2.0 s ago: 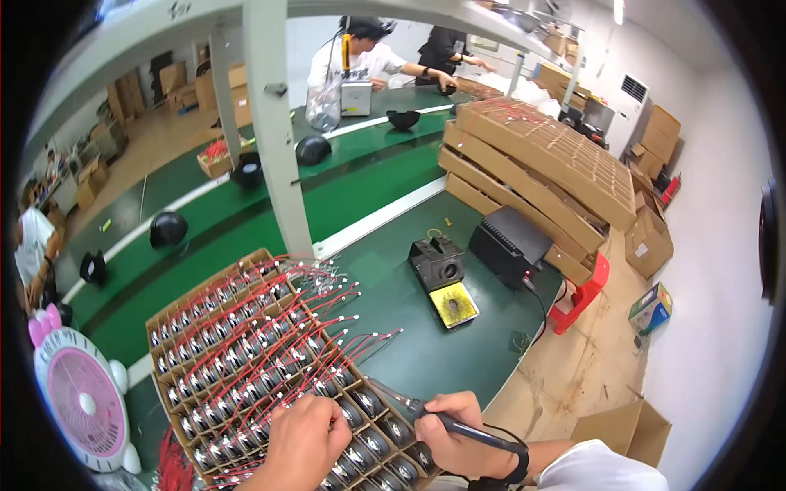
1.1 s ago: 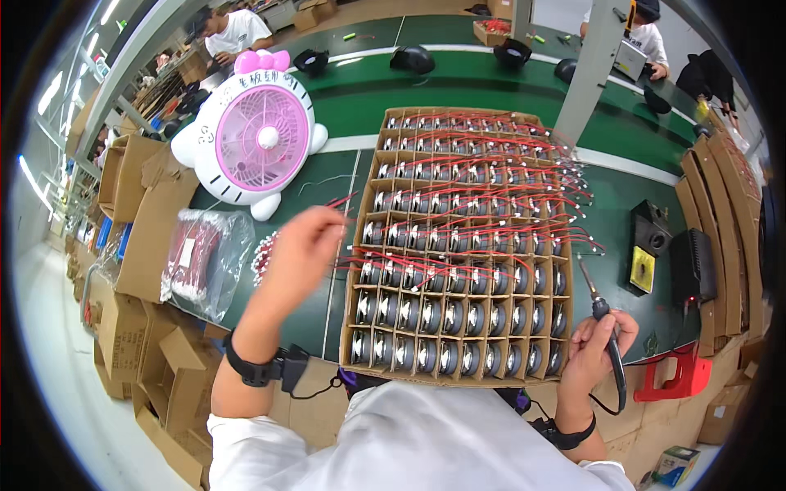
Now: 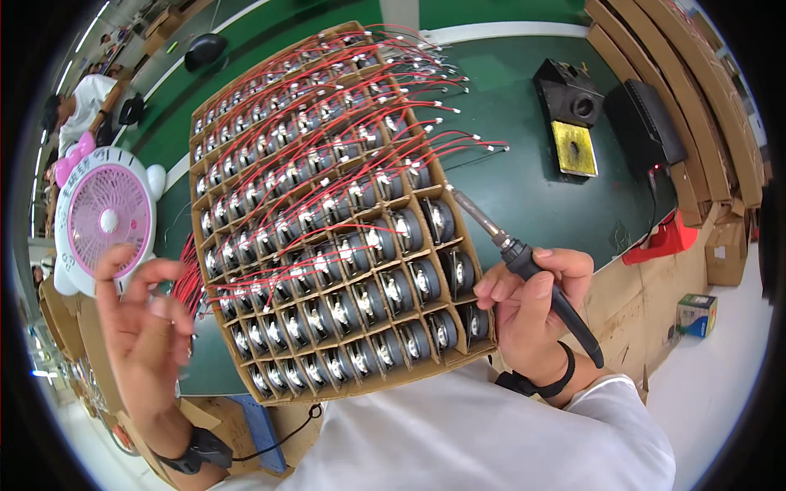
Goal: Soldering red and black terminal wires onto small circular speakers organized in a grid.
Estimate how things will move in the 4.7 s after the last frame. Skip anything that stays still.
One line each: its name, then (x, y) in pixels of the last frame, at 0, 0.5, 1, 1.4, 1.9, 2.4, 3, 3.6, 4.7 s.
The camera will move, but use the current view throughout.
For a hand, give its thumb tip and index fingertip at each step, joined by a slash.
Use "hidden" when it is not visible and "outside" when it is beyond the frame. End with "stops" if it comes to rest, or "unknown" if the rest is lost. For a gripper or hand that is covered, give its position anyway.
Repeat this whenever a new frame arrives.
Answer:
soldering iron: (522, 260) (518, 292) (505, 272) (502, 274) (498, 277) (496, 275) (495, 273) (493, 276) (513, 271)
red and black terminal wire: (169, 295) (402, 189) (397, 184) (393, 176) stops
left hand: (154, 297)/(142, 254) (401, 227)/(404, 215) (406, 221)/(414, 210) (404, 218)/(408, 213) (405, 220)/(406, 214) (403, 220)/(404, 214) (404, 220)/(403, 215) (397, 222)/(401, 215) (396, 220)/(402, 213)
right hand: (522, 282)/(540, 253) (510, 328)/(541, 290) (474, 305)/(527, 258) (473, 290)/(514, 271) (476, 295)/(510, 278) (477, 291)/(502, 281) (468, 295)/(512, 270) (474, 303)/(495, 279) (488, 307)/(530, 276)

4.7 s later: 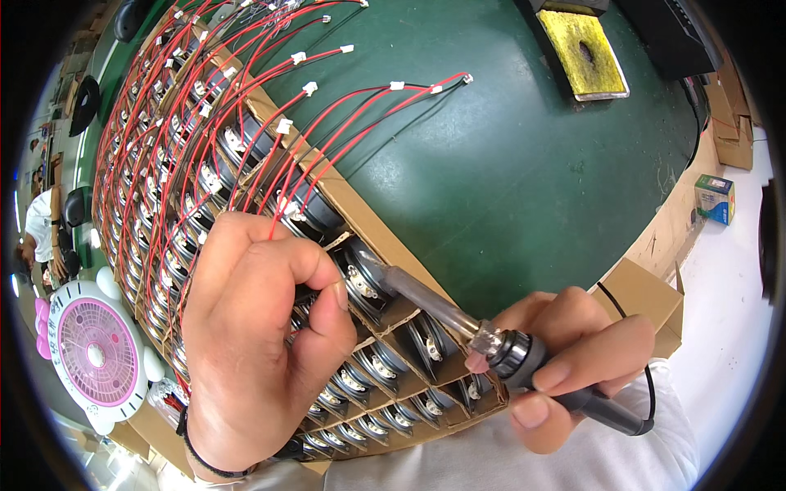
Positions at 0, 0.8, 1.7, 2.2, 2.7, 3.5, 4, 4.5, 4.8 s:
soldering iron: (513, 356) (514, 377) (495, 382) (490, 381) (504, 359) (524, 350) (534, 335) (567, 345) (603, 333)
red and black terminal wire: (273, 228) (340, 315) (309, 315) (313, 314) (312, 313) (312, 311) (314, 309) (315, 305) (227, 363)
left hand: (312, 291)/(311, 288) (308, 330)/(303, 314) (331, 314)/(327, 305) (335, 309)/(324, 302) (332, 306)/(322, 303) (332, 305)/(321, 299) (329, 304)/(321, 301) (326, 297)/(324, 291) (164, 394)/(147, 363)
right hand: (473, 425)/(540, 379) (497, 437)/(549, 388) (466, 412)/(522, 391) (470, 414)/(503, 390) (504, 394)/(546, 355) (556, 391)/(579, 330) (579, 399)/(590, 320) (606, 395)/(609, 323) (631, 403)/(636, 319)

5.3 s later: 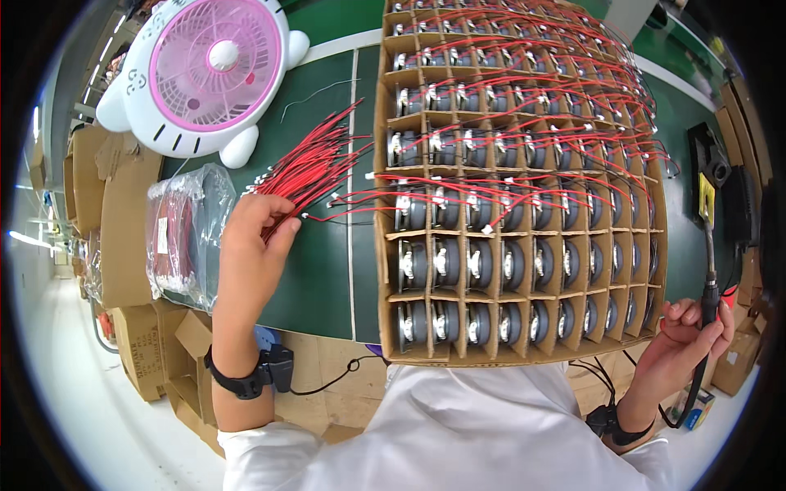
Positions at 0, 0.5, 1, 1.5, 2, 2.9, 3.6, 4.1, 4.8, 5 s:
soldering iron: (710, 298) (713, 310) (695, 315) (623, 327) (544, 332) (534, 331) (490, 327) (471, 322) (469, 323) (464, 320)
red and black terminal wire: (289, 203) (276, 182) (272, 200) (295, 263) (310, 275) (384, 253) (355, 225) (364, 230) stops
left hand: (292, 224)/(285, 212) (253, 192)/(255, 195) (218, 216)/(213, 187) (275, 289)/(278, 196) (328, 283)/(349, 266) (384, 279)/(390, 266) (365, 267)/(364, 259) stops
right hand: (717, 333)/(718, 300) (718, 345)/(722, 313) (707, 349)/(711, 313) (642, 374)/(657, 318) (536, 383)/(578, 321) (522, 381)/(555, 324) (490, 359)/(546, 319) (454, 365)/(506, 320) (463, 356)/(511, 321) (455, 354)/(505, 316)

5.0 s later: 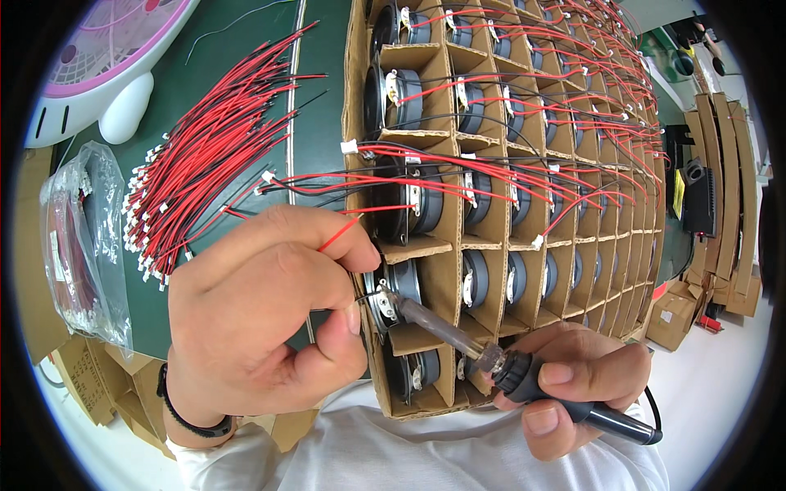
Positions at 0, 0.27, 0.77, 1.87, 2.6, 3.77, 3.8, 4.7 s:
soldering iron: (515, 374) (508, 377) (508, 378) (529, 374) (533, 372) (518, 374) (517, 374) (503, 376)
red and black terminal wire: (330, 239) (330, 239) (330, 238) (337, 241) (330, 238) (329, 221) (328, 222) (345, 225)
right hand: (514, 423)/(573, 367) (491, 423)/(549, 381) (486, 421)/(551, 381) (542, 409)/(591, 361) (543, 409)/(591, 360) (528, 419)/(582, 356) (527, 421)/(582, 357) (490, 418)/(550, 374)

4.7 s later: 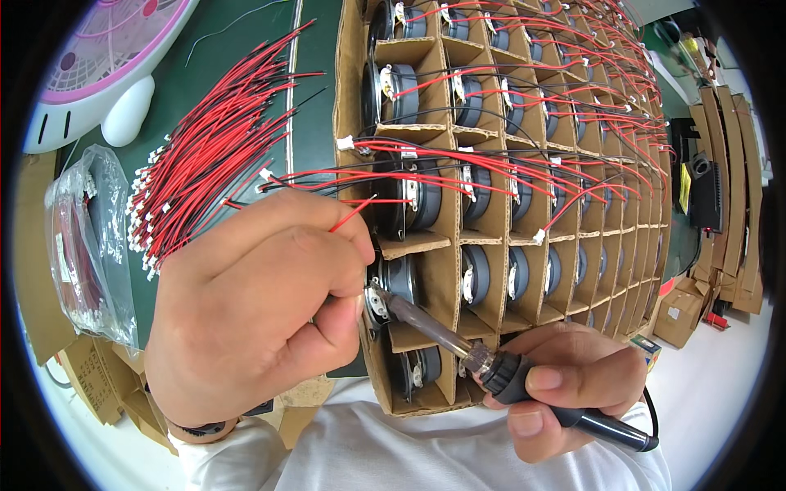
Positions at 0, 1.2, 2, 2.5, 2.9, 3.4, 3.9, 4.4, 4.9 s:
soldering iron: (504, 374) (561, 361) (578, 373) (554, 383) (549, 379) (540, 382) (531, 381) (524, 385) (518, 388)
red and black terminal wire: (344, 221) (342, 223) (351, 304) (371, 323) (342, 341) (333, 340) (336, 338) stops
left hand: (353, 293)/(337, 282) (349, 294)/(337, 282) (223, 298)/(232, 229) (346, 337)/(351, 325) (356, 336)/(363, 326) (368, 325)/(364, 315) (376, 318)/(369, 311) (376, 319)/(369, 312) (370, 318)/(369, 312)
right hand: (490, 417)/(551, 372) (601, 379)/(627, 332) (599, 392)/(614, 353) (540, 431)/(599, 365) (546, 413)/(602, 359) (528, 415)/(585, 365) (509, 411)/(573, 373) (497, 415)/(564, 384) (502, 419)/(539, 389)

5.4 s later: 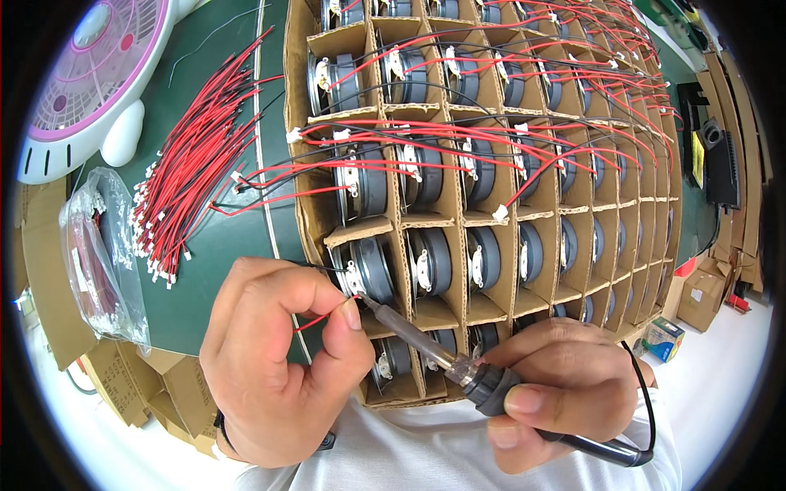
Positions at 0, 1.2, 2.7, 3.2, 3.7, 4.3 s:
soldering iron: (489, 388) (633, 299) (594, 347) (584, 352) (578, 347) (560, 353)
red and black terminal wire: (309, 324) (344, 300) (281, 303) hidden hidden hidden
red and black terminal wire: hidden hidden (121, 382) (280, 324) (310, 266) (367, 258)
left hand: (337, 309)/(327, 301) (329, 315)/(319, 310) (94, 304)/(95, 271) (344, 321)/(340, 298) (367, 301)/(371, 288) (367, 286)/(370, 283)
right hand: (478, 419)/(509, 394) (658, 336)/(665, 272) (593, 403)/(638, 332) (575, 398)/(611, 353) (546, 416)/(620, 342) (524, 414)/(598, 344)

